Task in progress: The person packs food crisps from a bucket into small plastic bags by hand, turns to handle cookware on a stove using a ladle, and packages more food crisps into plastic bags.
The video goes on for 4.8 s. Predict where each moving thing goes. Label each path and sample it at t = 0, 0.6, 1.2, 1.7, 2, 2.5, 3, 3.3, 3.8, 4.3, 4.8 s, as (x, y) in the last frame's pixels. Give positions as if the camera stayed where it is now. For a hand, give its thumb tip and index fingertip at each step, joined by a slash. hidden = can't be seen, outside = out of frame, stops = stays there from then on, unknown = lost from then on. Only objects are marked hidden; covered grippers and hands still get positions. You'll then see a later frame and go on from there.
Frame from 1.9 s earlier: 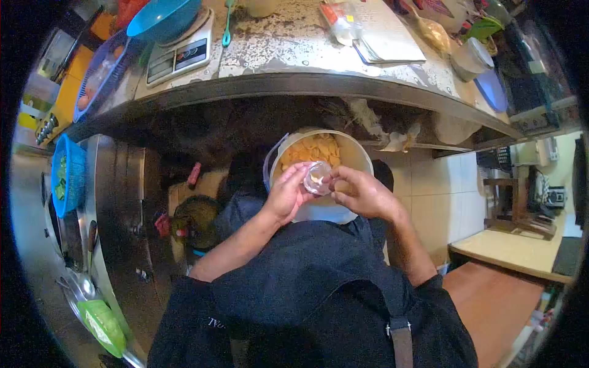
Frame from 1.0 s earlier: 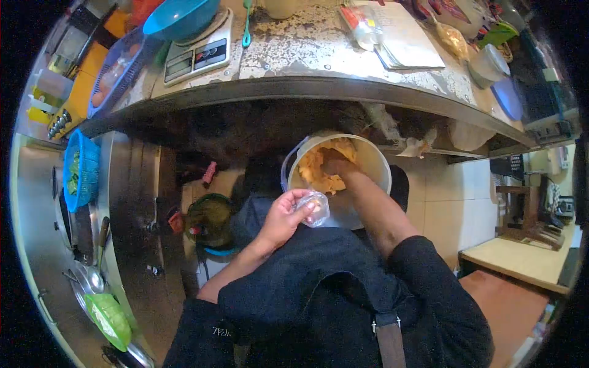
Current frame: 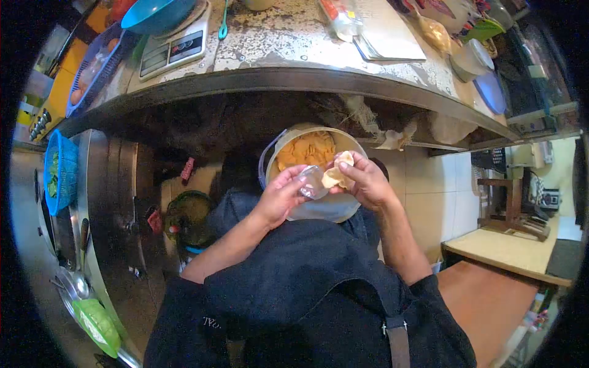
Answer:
small clear plastic bag: (313, 183) (312, 177) (293, 201) (294, 201) (303, 186) (312, 179) (309, 180) (310, 186) (312, 182) (305, 193) (289, 203)
handful of orange crisps: hidden hidden hidden hidden (333, 167) (342, 173) (339, 172) (335, 171) (333, 177) (339, 190) hidden
left hand: (303, 176)/(308, 167) (299, 172)/(304, 163) (298, 202)/(292, 182) (293, 197)/(294, 191) (298, 187)/(299, 175) (302, 172)/(307, 168) (301, 173)/(304, 168) (307, 183)/(305, 175) (302, 172)/(303, 168) (306, 192)/(307, 185) (292, 206)/(290, 197)
right hand: (342, 164)/(336, 160) (332, 186)/(326, 157) (316, 173)/(316, 154) (303, 189)/(305, 177) (347, 165)/(342, 155) (352, 165)/(344, 157) (344, 164)/(337, 158) (341, 165)/(341, 157) (328, 184)/(327, 161) (332, 197)/(327, 165) (313, 158)/(315, 155)

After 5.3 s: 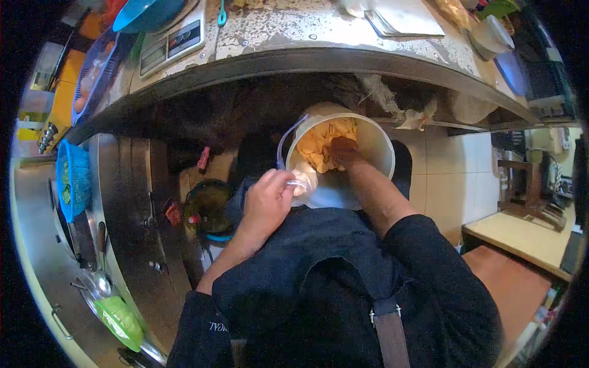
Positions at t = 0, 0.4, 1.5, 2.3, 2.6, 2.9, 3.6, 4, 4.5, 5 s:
small clear plastic bag: (303, 180) (302, 179) (312, 163) (371, 139) (364, 142) (350, 148) (310, 191) (295, 175) (300, 83) (322, 98)
left hand: (290, 185)/(290, 179) (285, 175)/(273, 176) (304, 142)/(296, 144) (313, 91)/(345, 86) (349, 97)/(364, 94) (365, 131)/(374, 98) (335, 171)/(343, 167) (314, 179)/(321, 144) (345, 149)/(338, 104) (331, 148)/(365, 131)
right hand: (330, 149)/(336, 149) (327, 165)/(331, 162) (438, 353)/(430, 348) (360, 106)/(366, 89) (390, 73)/(370, 82) (369, 91)/(355, 92) (359, 180)/(366, 125) (349, 166)/(331, 126) (343, 121)/(347, 109) (326, 174)/(323, 166)

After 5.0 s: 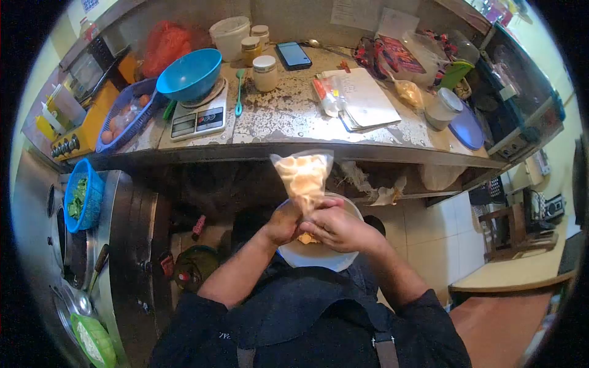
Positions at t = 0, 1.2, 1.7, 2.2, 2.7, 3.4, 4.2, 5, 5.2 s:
small clear plastic bag: (304, 178) (295, 178) (322, 233) (328, 224) (324, 239) (323, 239) (333, 242) stops
left hand: (308, 209)/(334, 200) (304, 204)/(314, 204) (321, 233)/(312, 229) (332, 217)/(328, 208) (328, 220)/(331, 210) (330, 224)/(332, 217) (335, 222)/(335, 216) (334, 234)/(337, 223) (331, 229)/(338, 219)
right hand: (305, 228)/(303, 224) (313, 226)/(311, 217) (328, 240)/(327, 229) (337, 220)/(339, 210) (338, 214)/(339, 215) (337, 222)/(337, 218) stops

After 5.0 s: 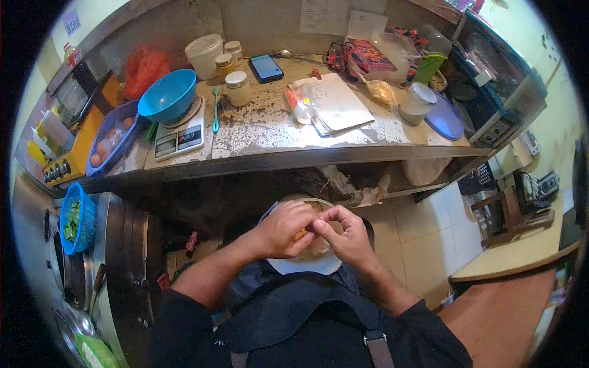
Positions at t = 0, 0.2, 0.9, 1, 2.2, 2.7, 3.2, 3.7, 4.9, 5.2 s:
small clear plastic bag: (318, 245) (314, 244) (329, 248) (331, 252) (321, 276) (331, 288) (325, 280) (308, 276) (301, 261) (302, 223)
left hand: (313, 237)/(314, 226) (309, 233)/(314, 222) (313, 226)/(316, 216) (313, 227)/(314, 217) (313, 256)/(313, 246) (312, 267)/(311, 257) (302, 254)/(304, 244) (298, 261)/(301, 248) (306, 240)/(310, 229) (304, 240)/(302, 230)
right hand: (317, 224)/(321, 221) (317, 225)/(318, 222) (324, 223)/(327, 216) (324, 226)/(326, 218) (321, 263)/(324, 252) (325, 271)/(322, 261) (313, 258)/(314, 250) (310, 271)/(312, 260) (314, 238)/(315, 234) (315, 233)/(315, 231)

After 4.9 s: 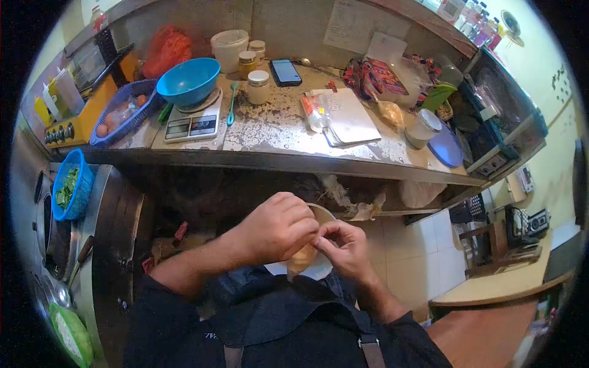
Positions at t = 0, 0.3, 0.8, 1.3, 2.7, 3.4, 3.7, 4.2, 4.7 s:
small clear plastic bag: (302, 259) (307, 222) (303, 227) (304, 228) (301, 264) (312, 271) (303, 261) (309, 265) (390, 138)
left hand: (310, 238)/(316, 228) (306, 239)/(307, 229) (301, 236)/(299, 231) (301, 237)/(300, 228) (301, 248)/(309, 242) (312, 256)/(320, 254) (303, 244)/(312, 242) (310, 248)/(316, 245) (226, 182)/(212, 119)
right hand: (315, 238)/(317, 236) (317, 234)/(317, 232) (309, 242)/(310, 241) (310, 242)/(309, 242) (310, 240)/(311, 240) (315, 238)/(312, 239) (306, 242)/(307, 235) (321, 228)/(320, 224) (382, 144)/(395, 125)

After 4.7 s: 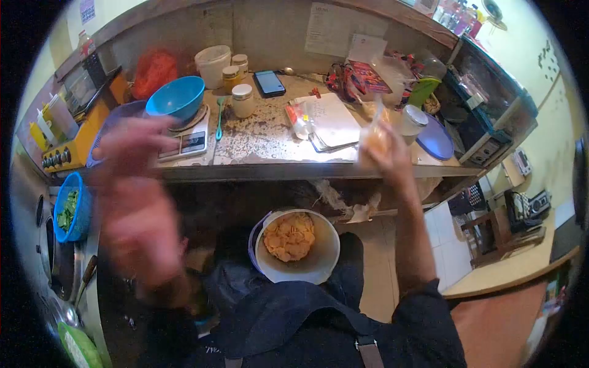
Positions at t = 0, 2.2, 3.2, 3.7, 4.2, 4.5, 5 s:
small clear plastic bag: (375, 138) (390, 118) stops

